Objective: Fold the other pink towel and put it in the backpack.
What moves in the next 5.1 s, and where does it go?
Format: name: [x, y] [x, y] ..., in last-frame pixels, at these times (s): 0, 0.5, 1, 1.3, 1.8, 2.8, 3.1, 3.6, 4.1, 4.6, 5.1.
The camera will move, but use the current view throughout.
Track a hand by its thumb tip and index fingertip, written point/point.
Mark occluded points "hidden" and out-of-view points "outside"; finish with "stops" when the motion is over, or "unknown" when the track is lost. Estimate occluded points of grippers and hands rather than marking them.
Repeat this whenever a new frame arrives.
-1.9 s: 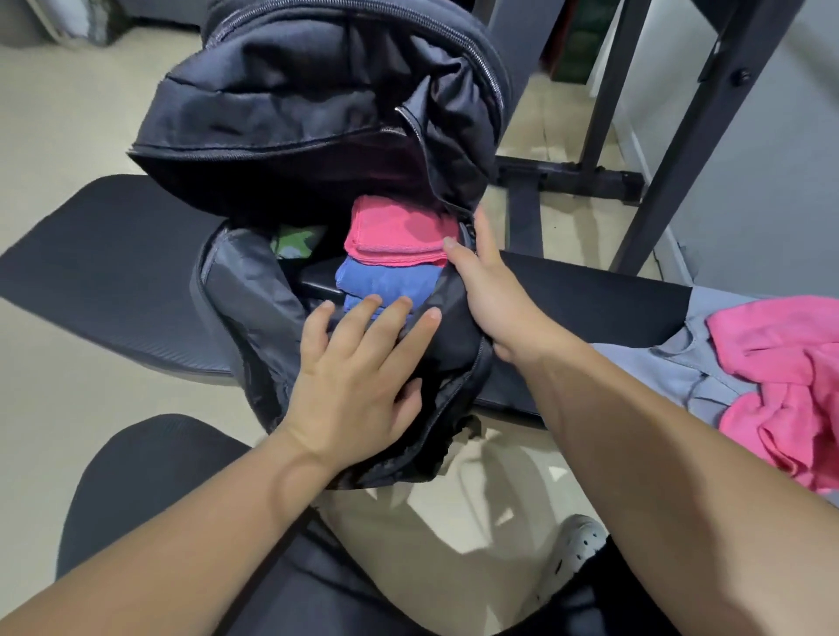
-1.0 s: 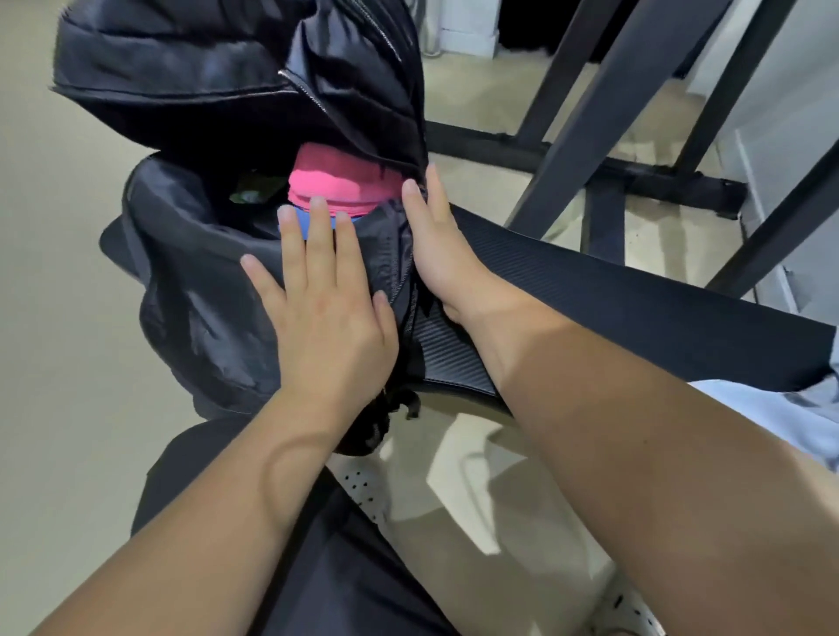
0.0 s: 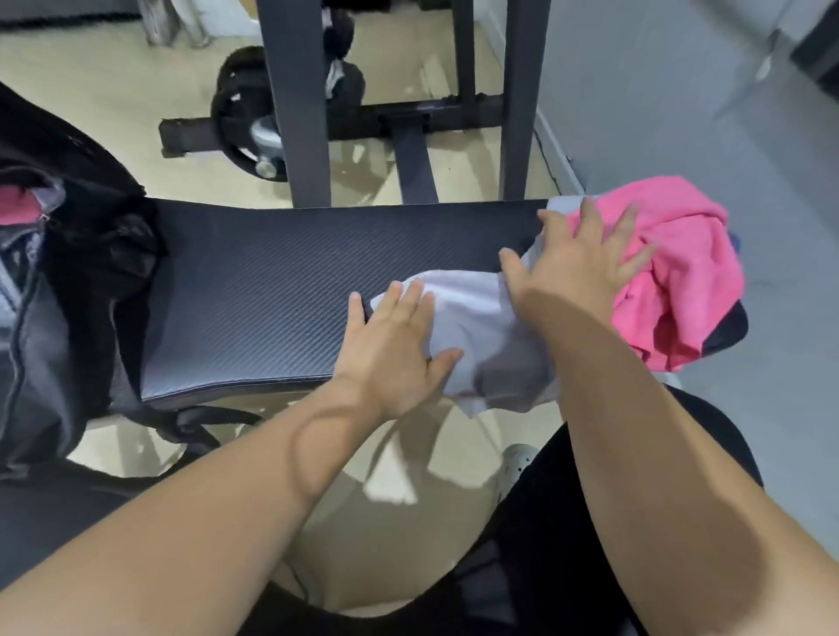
pink towel: [669, 269] [631, 261] [526, 282] [397, 308] [344, 354] [354, 361] [369, 356] [357, 332] [382, 335] [386, 332] [384, 321]
left hand: [454, 346]/[424, 287] [478, 339]/[442, 302] [422, 270]/[403, 211] [332, 253]/[346, 250] [256, 323]/[231, 349] [257, 319]/[233, 312] [267, 337]/[226, 324] [148, 285]/[135, 277] [210, 256]/[200, 288] [224, 233]/[213, 246] [295, 224]/[268, 192]
right hand: [510, 259]/[542, 224] [603, 249]/[606, 234] [437, 257]/[410, 244] [371, 273]/[386, 203] [357, 337]/[398, 351] [405, 432]/[363, 295] [422, 329]/[407, 328] [488, 304]/[486, 313] [439, 251]/[476, 269] [422, 226]/[452, 236] [428, 209]/[446, 197]

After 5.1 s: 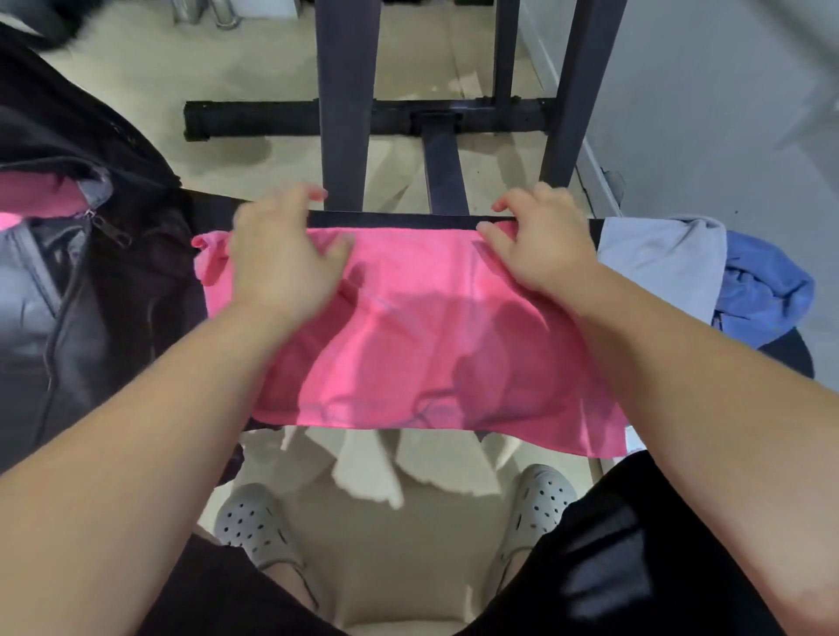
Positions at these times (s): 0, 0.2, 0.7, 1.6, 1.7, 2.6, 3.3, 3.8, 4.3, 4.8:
pink towel: [419, 334] [419, 333] [424, 334] [422, 313] [423, 314] [411, 322] [412, 316] [443, 315] [456, 318] [462, 318]
left hand: [347, 233]/[319, 196] [460, 311]/[433, 266] [445, 326]/[424, 272] [462, 270]/[429, 218] [467, 269]/[436, 216] [331, 356]/[281, 324] [262, 323]/[256, 336] [271, 303]/[239, 264] [255, 303]/[258, 303] [258, 199]/[260, 224]
right hand: [483, 224]/[500, 211] [577, 229]/[579, 232] [564, 294]/[560, 276] [556, 241]/[573, 202] [559, 247]/[581, 201] [427, 322]/[433, 291] [241, 281]/[303, 309] [365, 303]/[361, 306] [373, 334]/[357, 340] [398, 337]/[391, 336]

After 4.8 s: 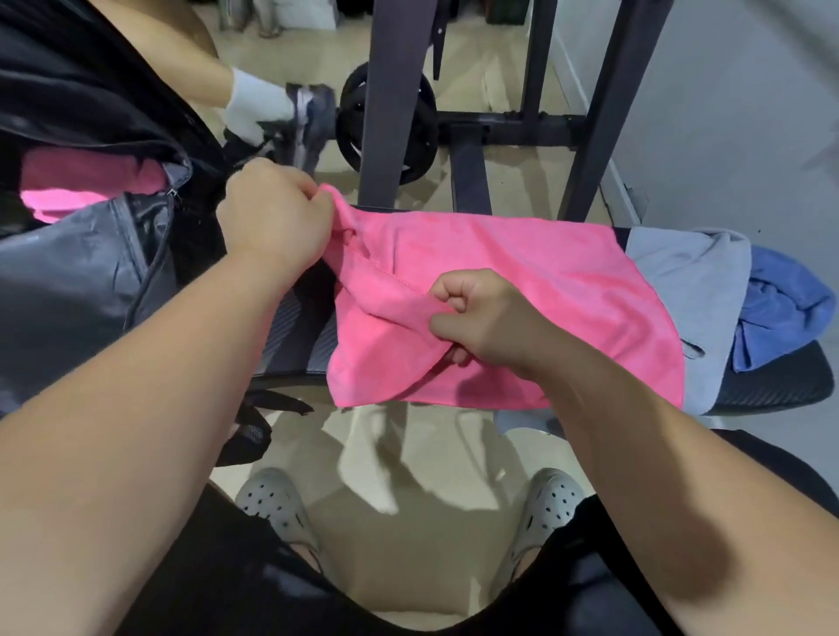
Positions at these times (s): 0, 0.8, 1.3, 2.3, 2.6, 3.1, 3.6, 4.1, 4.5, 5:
pink towel: [498, 308] [513, 313] [495, 312] [394, 295] [392, 297] [406, 295] [429, 297] [444, 291] [440, 298] [429, 309]
left hand: [320, 188]/[317, 212] [429, 246]/[423, 232] [436, 306]/[403, 257] [448, 356]/[405, 350] [418, 386]/[408, 351] [401, 327]/[402, 324] [520, 369]/[517, 375] [556, 350]/[551, 356] [510, 329]/[504, 330] [409, 339]/[367, 287]
right hand: [437, 322]/[432, 321] [484, 341]/[495, 345] [448, 274]/[465, 233] [421, 266]/[431, 234] [435, 269]/[443, 238] [432, 208]/[425, 217] [508, 259]/[502, 245] [544, 218]/[534, 216] [519, 256]/[527, 233] [434, 321]/[458, 264]

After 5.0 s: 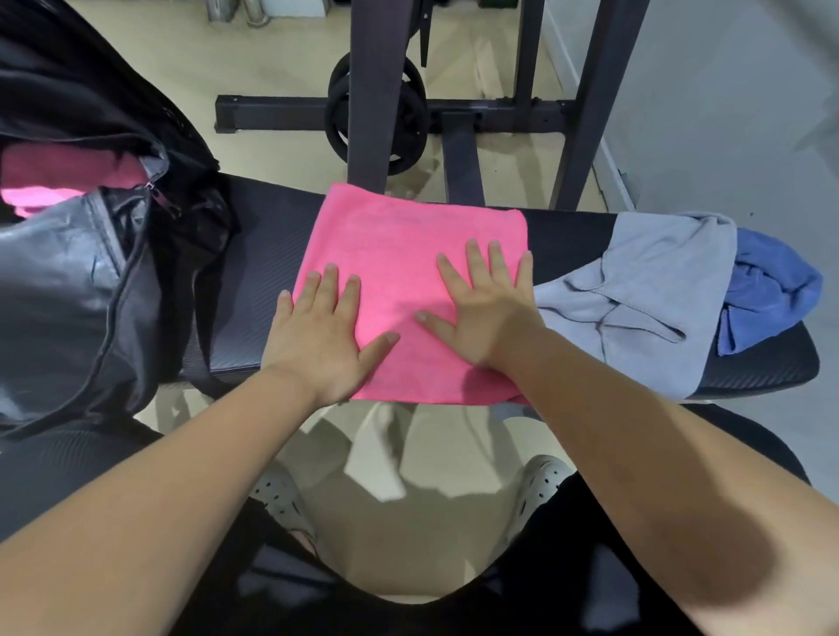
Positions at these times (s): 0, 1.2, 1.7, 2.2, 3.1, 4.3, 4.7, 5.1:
pink towel: [413, 299] [410, 319] [419, 308] [414, 259] [406, 296] [410, 297] [411, 297] [353, 289]
left hand: [392, 328]/[352, 278] [326, 223]/[333, 219] [324, 186]/[336, 188] [318, 156]/[320, 158] [312, 339]/[311, 344] [322, 285]/[280, 279] [312, 292]/[308, 272] [235, 254]/[203, 183]
right hand: [418, 311]/[442, 253] [472, 248]/[466, 239] [482, 207]/[471, 198] [500, 163]/[500, 158] [504, 339]/[501, 335] [403, 306]/[429, 248] [378, 311]/[409, 248] [325, 314]/[352, 250]

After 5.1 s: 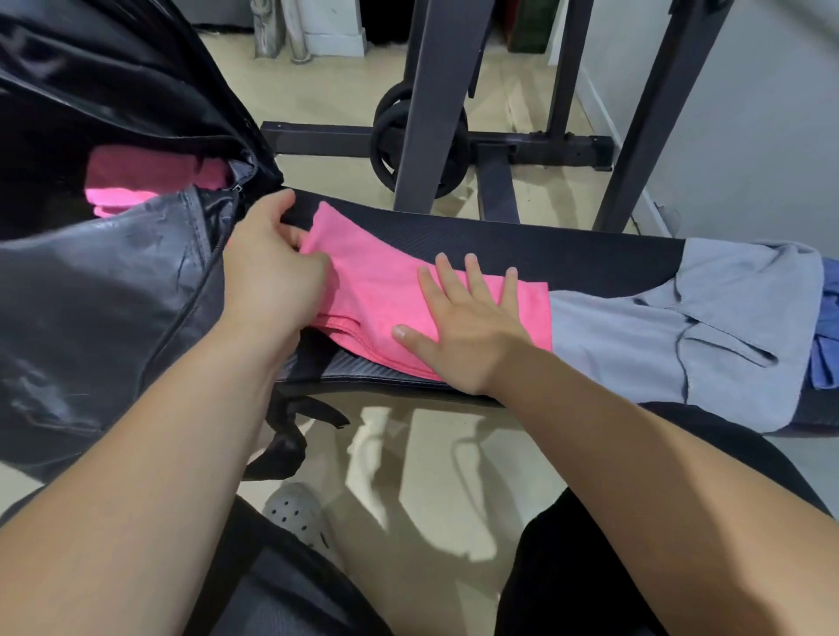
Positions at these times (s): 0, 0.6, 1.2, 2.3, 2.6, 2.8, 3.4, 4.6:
pink towel: [426, 302] [497, 323] [491, 326] [448, 332] [437, 353] [440, 345] [445, 337] [457, 315]
left hand: [313, 259]/[286, 188] [494, 302]/[485, 215] [504, 330]/[469, 280] [403, 332]/[407, 302] [418, 323]/[430, 295] [439, 316]/[423, 262] [416, 321]/[405, 284] [456, 374]/[441, 285]
right hand: [397, 326]/[421, 263] [535, 256]/[520, 256] [535, 300]/[542, 295] [582, 313]/[551, 273] [508, 306]/[501, 259] [464, 346]/[480, 262] [476, 344]/[502, 301] [458, 372]/[474, 282]

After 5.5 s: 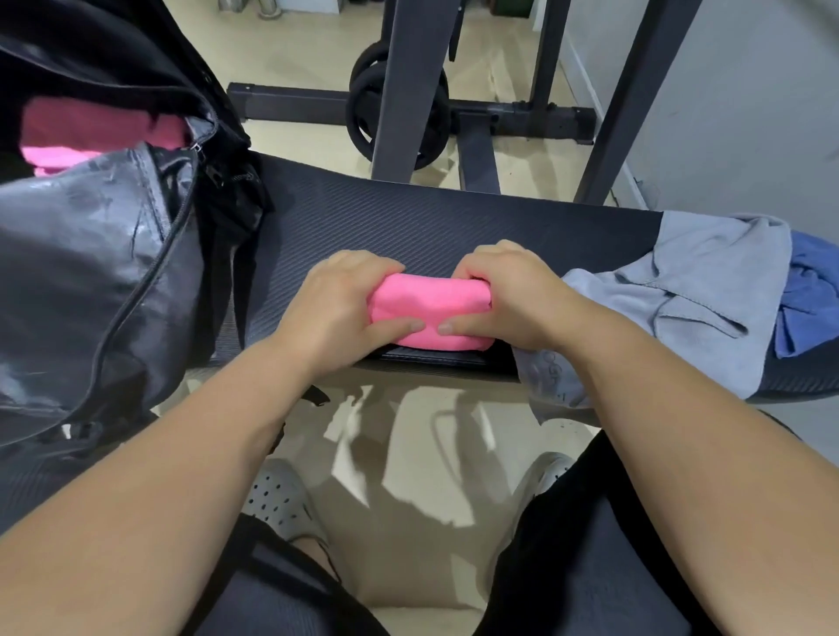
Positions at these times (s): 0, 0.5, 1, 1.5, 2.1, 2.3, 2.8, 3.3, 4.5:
black backpack: [111, 210] [111, 210] outside outside [233, 109] [330, 103] [406, 144] [410, 174] [404, 209]
pink towel: [430, 312] [376, 210] [203, 183] [223, 136] [478, 106] [559, 93] [600, 135] [605, 136] [339, 205]
left hand: [422, 324]/[401, 276] [346, 262]/[301, 188] [154, 261]/[74, 190] [165, 273]/[148, 266] [386, 259]/[379, 264] [480, 234]/[475, 235] [453, 277]/[395, 229] [425, 353]/[422, 297] [346, 274]/[187, 60]
right hand: [437, 331]/[453, 300] [406, 205]/[426, 136] [196, 173]/[93, 115] [137, 68]/outside [440, 6]/outside outside [593, 42]/outside [595, 40]/outside [334, 185]/[314, 97]

